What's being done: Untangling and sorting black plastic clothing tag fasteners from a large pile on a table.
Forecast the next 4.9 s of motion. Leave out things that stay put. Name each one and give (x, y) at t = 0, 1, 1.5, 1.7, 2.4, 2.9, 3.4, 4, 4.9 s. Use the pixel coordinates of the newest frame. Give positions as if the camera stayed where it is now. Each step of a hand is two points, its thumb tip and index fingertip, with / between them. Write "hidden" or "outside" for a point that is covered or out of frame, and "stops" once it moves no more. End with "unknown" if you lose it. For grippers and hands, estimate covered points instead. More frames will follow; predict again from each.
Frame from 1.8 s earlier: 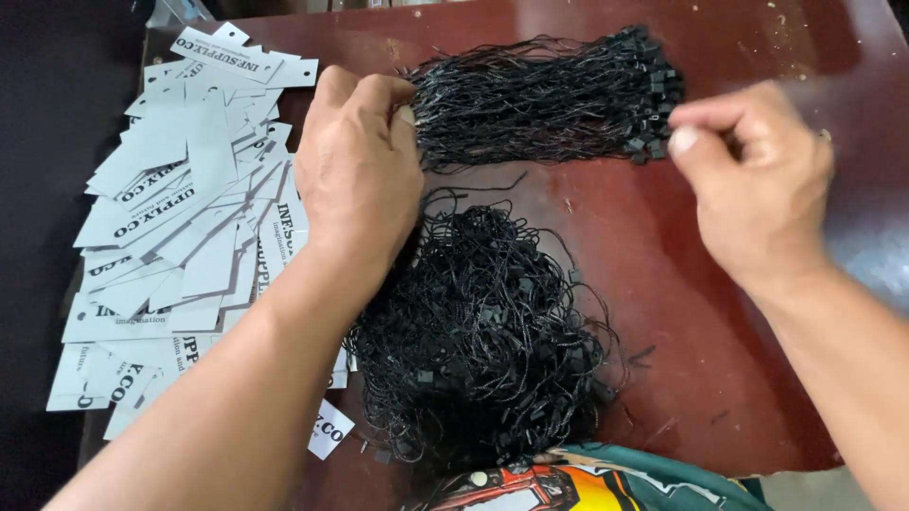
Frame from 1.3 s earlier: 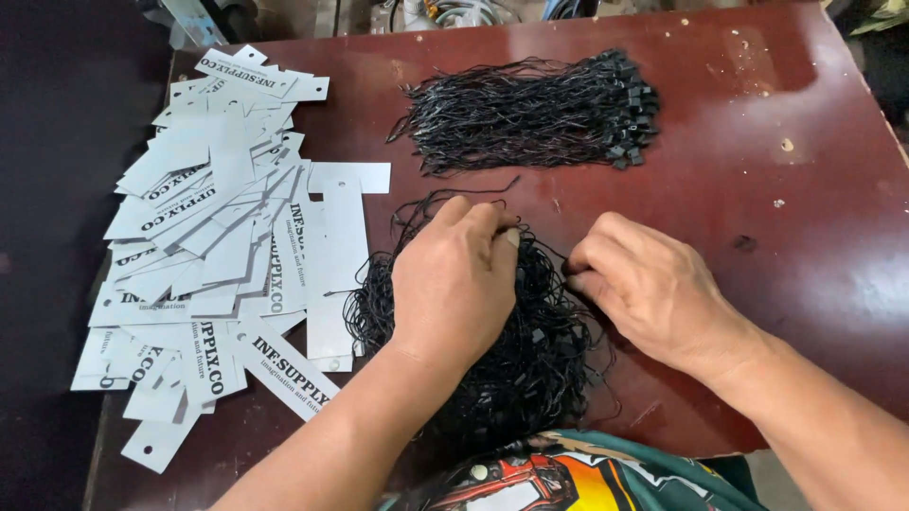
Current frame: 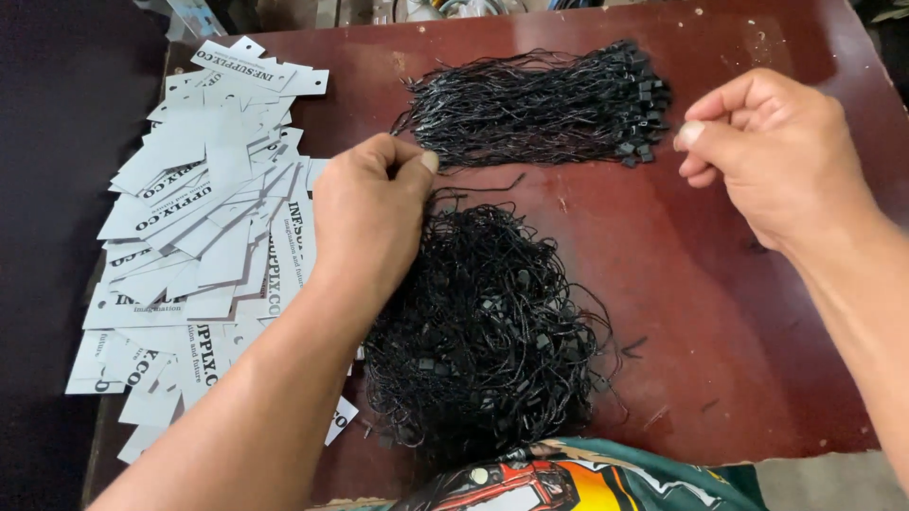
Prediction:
black string tag fastener: (557, 156) (557, 112) (555, 125) (550, 128) hidden hidden hidden hidden hidden
black string tag fastener: hidden hidden hidden hidden hidden (599, 372) (626, 320) (645, 240) (561, 148)
left hand: (427, 159)/(430, 180) (442, 113)/(446, 124) (435, 135)/(443, 133) (435, 135)/(440, 136) (465, 168)/(482, 160) (517, 260)/(523, 254) (518, 262)/(521, 255) (668, 296)/(664, 306) (440, 154)/(430, 181)
right hand: (684, 130)/(694, 122) (674, 112)/(670, 104) (670, 107)/(682, 99) (661, 113)/(660, 108) (616, 304)/(608, 306) (604, 386)/(605, 378) (675, 317)/(644, 288) (699, 194)/(693, 195) (679, 134)/(687, 132)

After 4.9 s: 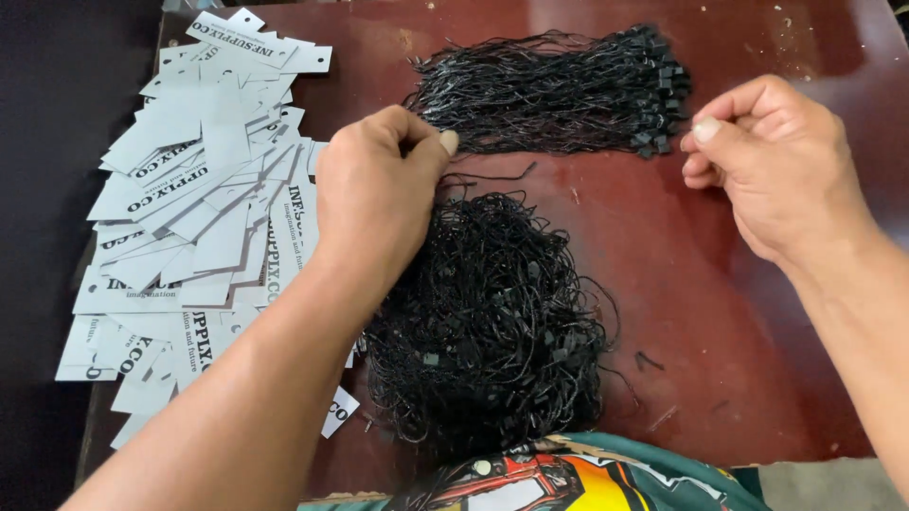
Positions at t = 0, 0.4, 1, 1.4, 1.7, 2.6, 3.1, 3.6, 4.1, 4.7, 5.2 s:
black string tag fastener: (574, 135) (563, 114) (560, 119) (561, 122) (558, 123) hidden hidden hidden hidden hidden hidden
black string tag fastener: hidden hidden hidden hidden hidden hidden (615, 302) (638, 268) (576, 209) (575, 134) (564, 178)
left hand: (447, 138)/(436, 166) (438, 130)/(440, 137) (438, 134)/(440, 139) (436, 139)/(442, 145) (438, 139)/(440, 139) (487, 209)/(505, 197) (504, 217)/(510, 215) (615, 298)/(602, 317) (419, 222)/(435, 261) (495, 89)/(490, 138) (426, 187)/(438, 193)
right hand: (697, 123)/(706, 122) (690, 95)/(687, 93) (683, 101)/(678, 99) (686, 110)/(678, 111) (678, 108)/(670, 106) (535, 283)/(522, 274) (659, 289)/(677, 268) (670, 259)/(684, 238) (730, 193)/(725, 183) (666, 205)/(632, 214) (695, 175)/(667, 164)

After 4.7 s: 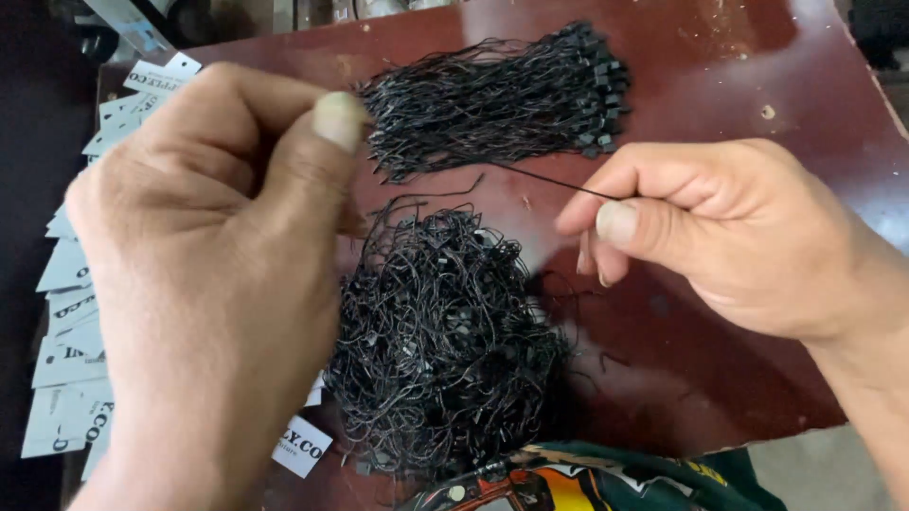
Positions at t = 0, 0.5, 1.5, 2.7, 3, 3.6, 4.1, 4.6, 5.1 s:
black string tag fastener: (490, 162) (507, 193) (502, 137) hidden hidden hidden hidden hidden hidden
black string tag fastener: hidden hidden hidden hidden hidden (603, 316) (542, 256) (482, 198) (486, 326)
left hand: (397, 134)/(401, 181) (370, 219)/(385, 223) (379, 169)/(380, 175) (354, 163)/(363, 153) (436, 215)/(442, 209) (571, 357)/(566, 367) (534, 370)/(513, 392) (292, 172)/(306, 177) (459, 291)/(516, 269)
right hand: (593, 217)/(566, 227) (635, 174)/(609, 166) (619, 101)/(614, 93) (648, 113)/(631, 86) (589, 342)/(574, 342) (639, 273)/(636, 267) (580, 371)/(517, 253) (651, 212)/(617, 228) (473, 341)/(489, 305)

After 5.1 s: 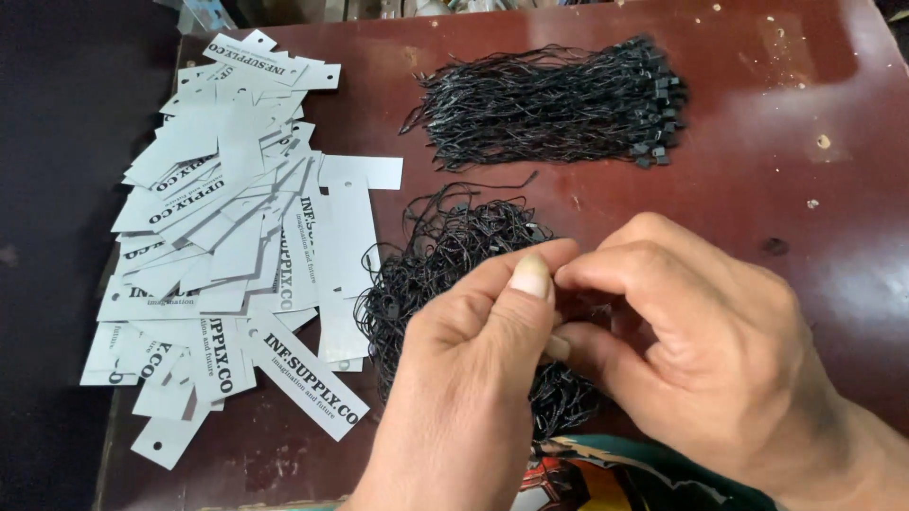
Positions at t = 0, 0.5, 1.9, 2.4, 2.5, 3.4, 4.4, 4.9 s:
black string tag fastener: (555, 302) (613, 188) (569, 134) hidden hidden hidden hidden hidden
black string tag fastener: hidden hidden hidden (592, 290) (593, 294) (602, 265) (619, 308) (637, 257)
tangled pile of black tag fasteners: (480, 321) (480, 321) (480, 321) (480, 321) (480, 321) (480, 321) (480, 321) (490, 337)
left hand: (536, 264)/(583, 254) (493, 236)/(484, 272) (445, 153)/(443, 163) (509, 213)/(487, 229) (546, 278)/(544, 261) (587, 294)/(587, 242) (630, 324)/(588, 353) (515, 285)/(500, 328)
right hand: (543, 314)/(565, 280) (738, 136)/(743, 152) (699, 111)/(685, 115) (618, 291)/(603, 289) (628, 288)/(606, 283) (648, 260)/(633, 261) (620, 308)/(570, 234) (755, 232)/(726, 234)

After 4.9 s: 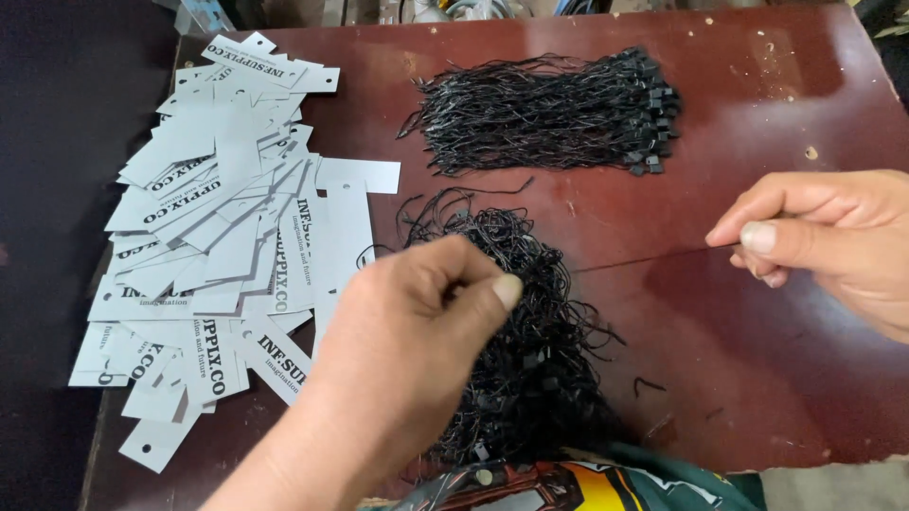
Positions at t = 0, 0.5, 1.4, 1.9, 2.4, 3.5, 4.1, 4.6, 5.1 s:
black string tag fastener: (632, 260) (622, 263) (621, 252) (612, 258) (547, 210) (560, 116) hidden hidden hidden
tangled pile of black tag fasteners: (486, 338) (488, 343) (496, 366) (495, 369) (501, 360) stops
left hand: (512, 286)/(496, 328) (504, 313)/(491, 325) (521, 312)/(499, 333) (531, 325)/(517, 348) (433, 220)/(431, 240) (442, 122)/(446, 130) (385, 120)/(389, 87) (477, 237)/(467, 225) (473, 262)/(480, 237)
right hand: (747, 238)/(719, 240) (701, 234)/(675, 228) (688, 218)/(671, 213) (660, 224)/(634, 213) (662, 202)/(649, 197) (675, 105)/(671, 104) (705, 121)/(700, 99) (586, 220)/(567, 208) (526, 229)/(508, 185)

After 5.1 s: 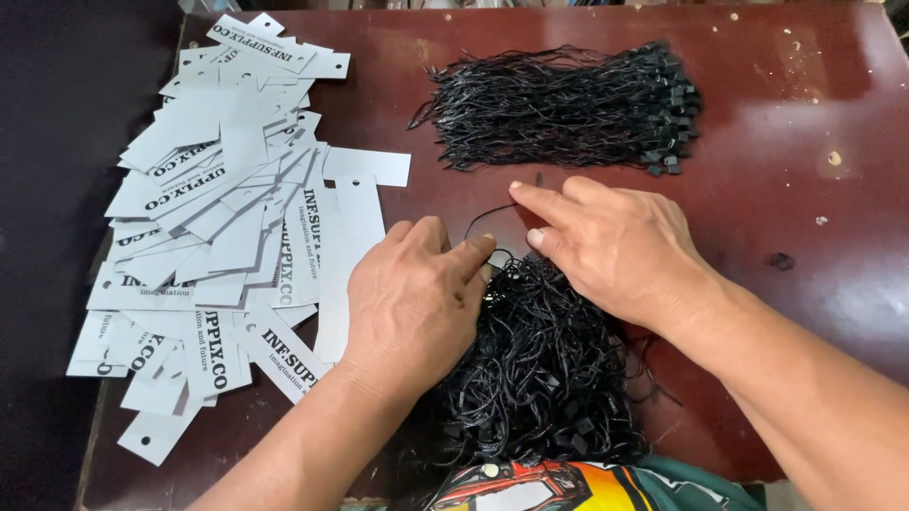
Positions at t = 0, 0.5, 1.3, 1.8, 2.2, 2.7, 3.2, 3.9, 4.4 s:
black string tag fastener: (496, 210) (514, 248) (544, 244) hidden hidden hidden hidden hidden hidden
black string tag fastener: hidden hidden hidden hidden (627, 361) (661, 344) (602, 301) (649, 298) (659, 270)
tangled pile of black tag fasteners: (507, 366) (507, 366) (511, 359) (509, 339) (507, 339) (516, 327) stops
left hand: (482, 264)/(489, 239) (473, 259)/(448, 285) (593, 464)/(578, 305) (574, 373)/(552, 278) (572, 379)/(550, 280) (586, 354)/(573, 270) (614, 344)/(617, 276) (613, 315)/(613, 326) (606, 296)/(596, 313)
right hand: (536, 232)/(519, 186) (570, 240)/(574, 262) (671, 260)/(652, 247) (644, 402)/(629, 378) (625, 371)/(627, 367) (671, 326)/(706, 321) (608, 314)/(621, 306) (659, 293)/(654, 275) (708, 221)/(718, 241)

